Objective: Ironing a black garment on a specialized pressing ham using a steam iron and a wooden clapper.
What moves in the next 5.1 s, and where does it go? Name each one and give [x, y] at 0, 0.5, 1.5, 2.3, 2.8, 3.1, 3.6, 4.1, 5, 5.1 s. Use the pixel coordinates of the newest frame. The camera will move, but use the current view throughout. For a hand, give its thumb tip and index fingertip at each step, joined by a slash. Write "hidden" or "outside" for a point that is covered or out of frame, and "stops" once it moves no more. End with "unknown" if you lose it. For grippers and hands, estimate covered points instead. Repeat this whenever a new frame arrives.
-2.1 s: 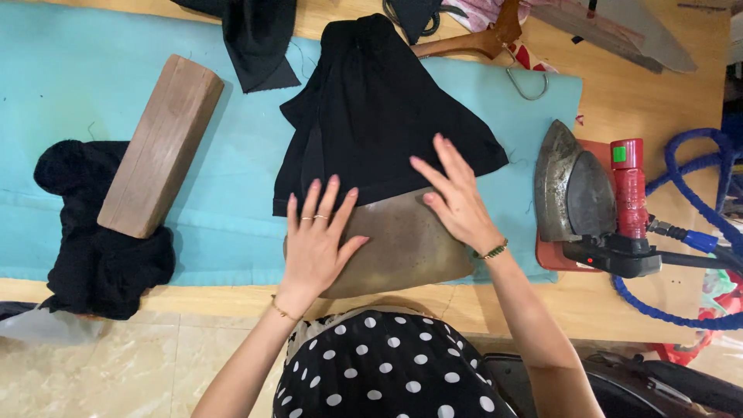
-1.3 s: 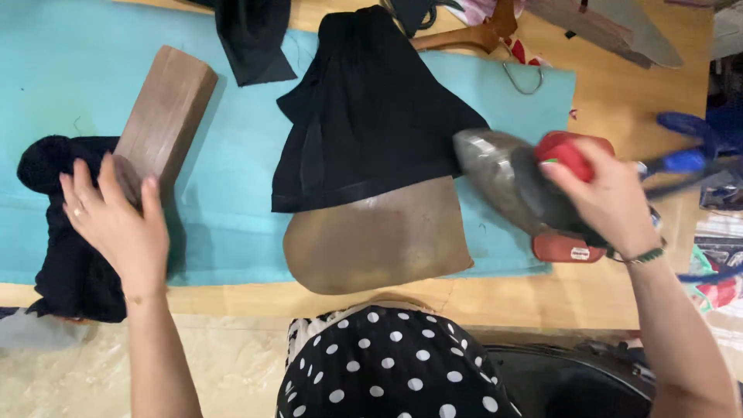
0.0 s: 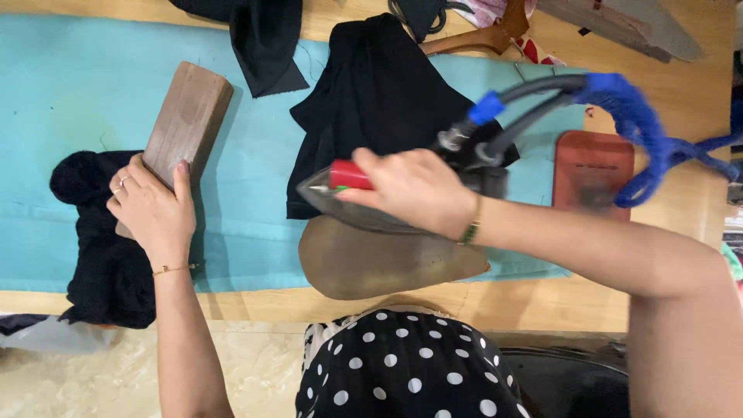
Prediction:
black garment: [377, 110] [377, 110] [377, 110] [377, 110] [384, 122] [378, 120] [375, 123] [378, 127] stops
steam iron with red handle: [389, 197] [470, 187] [591, 209] [600, 205] [600, 205] [600, 205] [600, 205] [600, 205] [500, 205] [463, 210]
wooden clapper block: [180, 142] [183, 144] [393, 154] [245, 99] [200, 107] stops
left hand: [184, 168]/[141, 162] [196, 169]/[132, 155] [370, 203]/[347, 143] [259, 136]/[211, 95] [422, 203]/[407, 154] [379, 175]/[390, 144] [291, 193]/[300, 166] [332, 223]/[347, 200] [353, 237]/[342, 213] [350, 233]/[342, 216]
right hand: [347, 198]/[377, 169] [432, 167]/[462, 145] [591, 168]/[616, 175] [480, 201]/[494, 164] [474, 167]/[468, 153] [434, 174]/[429, 158] [475, 146]/[470, 131] [485, 178]/[486, 148] [490, 204]/[503, 176] [442, 216]/[457, 186]

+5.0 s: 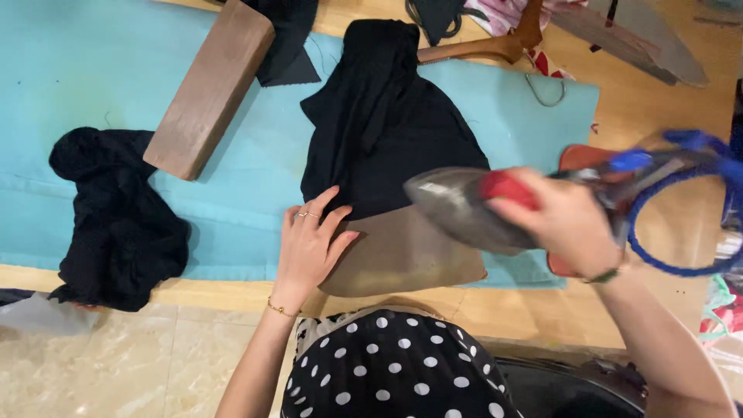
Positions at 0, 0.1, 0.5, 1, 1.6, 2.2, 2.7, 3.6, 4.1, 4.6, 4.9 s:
black garment: [389, 128] [391, 125] [387, 127] [387, 127] [387, 127] [387, 127] [387, 127] [391, 136] [374, 121] [332, 141] [368, 111]
steam iron with red handle: [505, 209] [469, 211] [476, 212] [443, 209] [434, 204] [562, 225] [597, 202] stops
wooden clapper block: [210, 91] [210, 91] [210, 91] [216, 86] [216, 88] [237, 89] [434, 195] [211, 112] stops
left hand: [356, 232]/[347, 208] [353, 229]/[346, 211] [229, 190]/[222, 181] [224, 112]/[174, 85] [242, 110]/[180, 95] [265, 118]/[204, 74] [440, 222]/[443, 162] [319, 163]/[303, 130] [393, 194]/[383, 172] [200, 159]/[211, 157] [260, 142]/[261, 138]
right hand: [495, 207]/[509, 180] [447, 216]/[464, 187] [449, 222]/[473, 194] [411, 214]/[440, 191] [397, 204]/[429, 184] [565, 185]/[585, 180] [625, 157]/[644, 160] [481, 186]/[475, 168] [430, 165]/[424, 157] [427, 145]/[422, 135] [514, 70]/[519, 51]

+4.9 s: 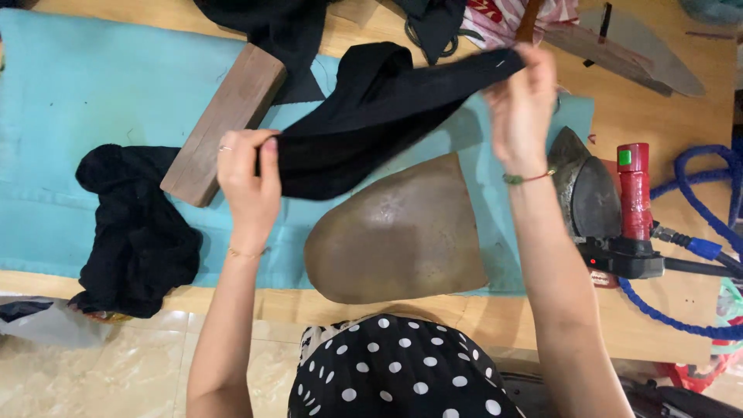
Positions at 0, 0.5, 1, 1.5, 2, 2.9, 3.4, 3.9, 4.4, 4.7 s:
black garment: [371, 116] [386, 135] [384, 129] [381, 129] [383, 135] stops
steam iron with red handle: [597, 202] [597, 202] [597, 202] [597, 202] [555, 200] [475, 192] [450, 192] [580, 233] [604, 212] [610, 207]
wooden clapper block: [224, 122] [224, 122] [224, 122] [224, 122] [224, 122] [224, 122] [236, 116] [235, 114] [310, 100] [440, 188]
left hand: [269, 142]/[270, 138] [329, 210]/[336, 200] [369, 220]/[367, 196] [357, 231]/[356, 203] [350, 233]/[345, 206] [166, 222]/[162, 211] [261, 139]/[220, 95] [254, 139]/[218, 96] [318, 146]/[287, 97] [434, 217]/[456, 170]
right hand: [507, 73]/[511, 55] [505, 177]/[499, 159] [436, 185]/[436, 162] [552, 167]/[585, 146] [561, 167]/[575, 148] [449, 180]/[473, 159] [422, 182]/[451, 162] [582, 196]/[604, 196] [620, 170]/[656, 158] [549, 169]/[580, 132]

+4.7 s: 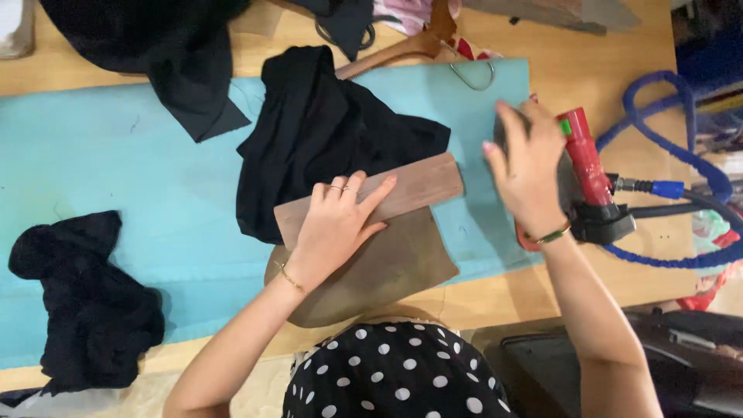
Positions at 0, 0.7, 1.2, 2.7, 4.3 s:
black garment: [325, 139] [330, 146] [343, 186] [346, 178] [289, 45]
wooden clapper block: [369, 200] [119, 153] [106, 155] stops
left hand: [379, 225]/[386, 174] [163, 158]/[112, 127] [276, 187]/[266, 169] [267, 247]/[278, 248] [210, 119]/[188, 91]
right hand: [485, 147]/[505, 104] [333, 59]/[315, 30] [374, 254]/[364, 243] [408, 227]/[400, 213] unknown

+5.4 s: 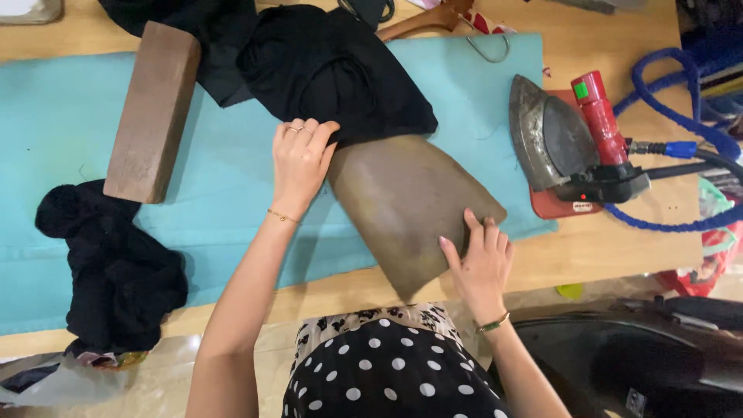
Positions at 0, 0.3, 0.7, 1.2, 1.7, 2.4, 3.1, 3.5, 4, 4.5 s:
black garment: [337, 79] [328, 84] [319, 81] [333, 89] [331, 114] [338, 110] [335, 107] [335, 111] [343, 104] [341, 101]
left hand: [335, 141]/[335, 126] [334, 149]/[332, 135] [313, 149]/[303, 142] [326, 162]/[328, 137] [336, 225]/[331, 195] [417, 198]/[406, 154] [401, 143]/[388, 112] [393, 141]/[381, 110] [408, 200]/[402, 154] [390, 201]/[371, 158]
right hand: [440, 242]/[466, 212] [434, 258]/[456, 228] [423, 119]/[417, 102] [446, 155]/[444, 143] [459, 178]/[453, 177] [429, 191]/[435, 148] [449, 156]/[447, 138] [418, 116]/[413, 114] [449, 191]/[447, 151] [578, 109]/[605, 90]

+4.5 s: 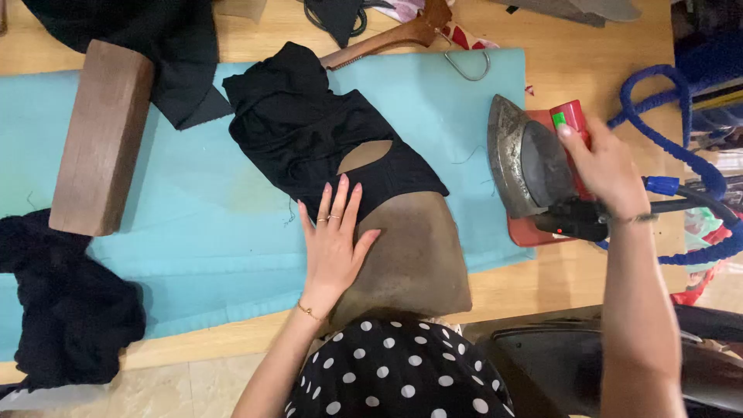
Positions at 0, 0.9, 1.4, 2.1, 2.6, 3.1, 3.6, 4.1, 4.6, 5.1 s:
black garment: [323, 134] [314, 136] [315, 136] [337, 142] [337, 142] [337, 142] [337, 142] [329, 144] [330, 127] [313, 87]
steam iron with red handle: [548, 167] [436, 187] [420, 191] [446, 212] [542, 232] [561, 175] [560, 181] stops
wooden clapper block: [101, 138] [101, 138] [101, 138] [101, 138] [125, 138] [412, 172] [285, 139] [83, 180] stops
left hand: [378, 229]/[357, 187] [357, 227]/[331, 186] [358, 231]/[326, 183] [186, 199]/[124, 169] [164, 165]/[83, 133] [420, 203]/[411, 140] [303, 177]/[258, 127] [179, 169]/[144, 143] [318, 116]/[317, 114] [267, 126]/[287, 94]
right hand: [570, 131]/[597, 113] [416, 156]/[447, 139] [398, 159]/[433, 147] [427, 198]/[455, 175] [538, 204]/[560, 201] [578, 122]/[588, 136] [467, 178]/[467, 156] [413, 142]/[418, 150] [403, 48]/[410, 58] outside

